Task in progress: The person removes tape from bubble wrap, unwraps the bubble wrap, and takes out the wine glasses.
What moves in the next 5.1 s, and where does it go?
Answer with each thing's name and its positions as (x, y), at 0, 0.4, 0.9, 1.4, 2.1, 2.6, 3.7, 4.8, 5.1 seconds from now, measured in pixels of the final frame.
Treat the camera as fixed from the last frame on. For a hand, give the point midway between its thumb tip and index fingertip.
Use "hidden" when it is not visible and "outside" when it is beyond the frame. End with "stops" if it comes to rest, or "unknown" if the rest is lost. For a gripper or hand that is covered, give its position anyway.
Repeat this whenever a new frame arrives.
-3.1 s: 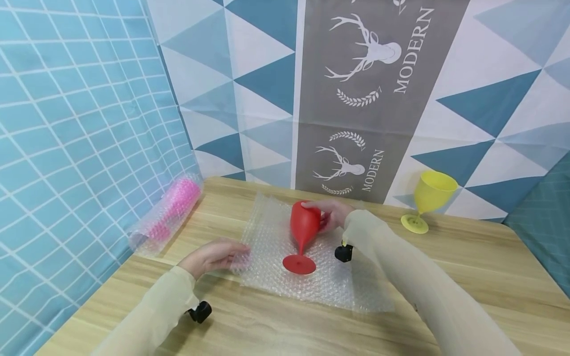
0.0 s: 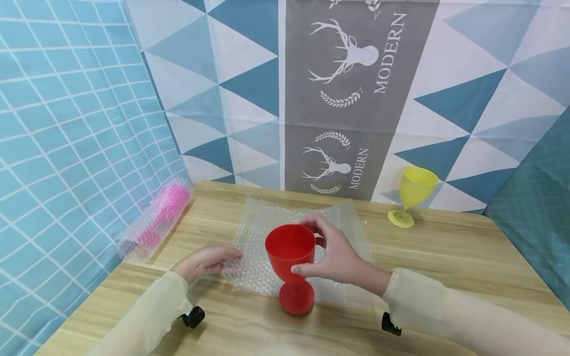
red plastic wine glass: (292, 265) (300, 270) (320, 256) (351, 234) (386, 203) (412, 194) (388, 199) (381, 197) (381, 198)
right hand: (290, 247) (297, 254) (322, 241) (359, 219) (401, 187) (429, 180) (399, 187) (389, 185) (389, 193)

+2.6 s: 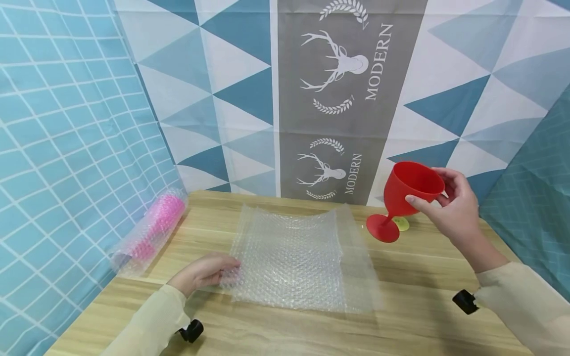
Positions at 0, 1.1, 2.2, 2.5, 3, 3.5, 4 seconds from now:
red plastic wine glass: (405, 197) (383, 203) (375, 201) stops
left hand: (235, 269) (237, 267) (238, 267) (238, 267) (238, 264) (236, 264) (203, 232)
right hand: (422, 183) (393, 190) (383, 188) (383, 196) (362, 234) (368, 262) (364, 270)

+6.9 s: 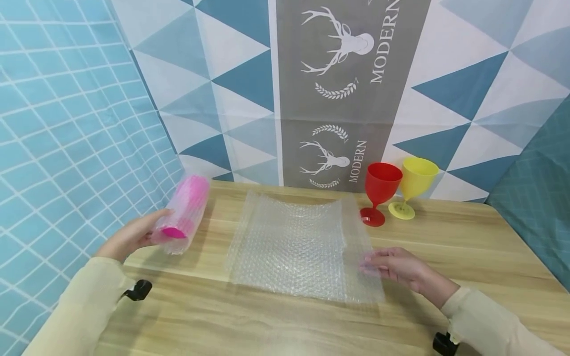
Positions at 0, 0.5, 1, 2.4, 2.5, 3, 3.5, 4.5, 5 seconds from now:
pink wine glass in bubble wrap: (183, 213) (205, 196) (232, 204) (276, 230) (276, 232) (280, 235) (284, 235) stops
left hand: (162, 217) (182, 203) (214, 215) (261, 248) (262, 250) (269, 255) stops
right hand: (360, 263) (359, 264) (360, 265) (362, 266) (361, 266) (360, 267) (366, 251) (341, 224) (313, 220)

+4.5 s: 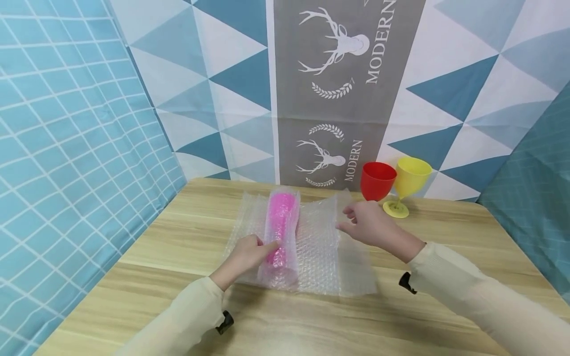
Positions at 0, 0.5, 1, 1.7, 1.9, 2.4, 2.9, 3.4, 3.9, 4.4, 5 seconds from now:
left hand: (267, 253) (269, 254) (268, 253) (269, 254) (269, 254) (269, 254) (268, 249) (269, 241) stops
right hand: (336, 221) (308, 218) (297, 218) (288, 213) (288, 212) (285, 213) (284, 212) (286, 210) (288, 205) (288, 210) (286, 213)

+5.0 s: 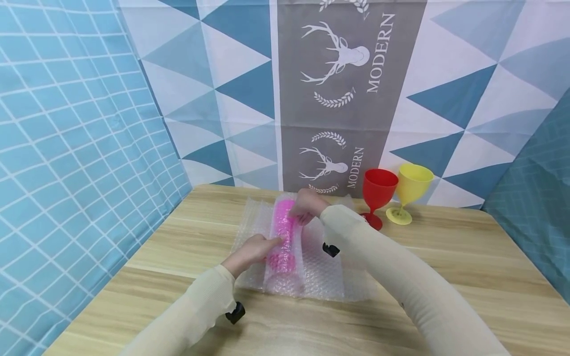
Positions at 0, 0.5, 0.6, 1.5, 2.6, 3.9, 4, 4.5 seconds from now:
right hand: (289, 218) (287, 217) (288, 218) (288, 219) (292, 219) (298, 212) (299, 213) (310, 213)

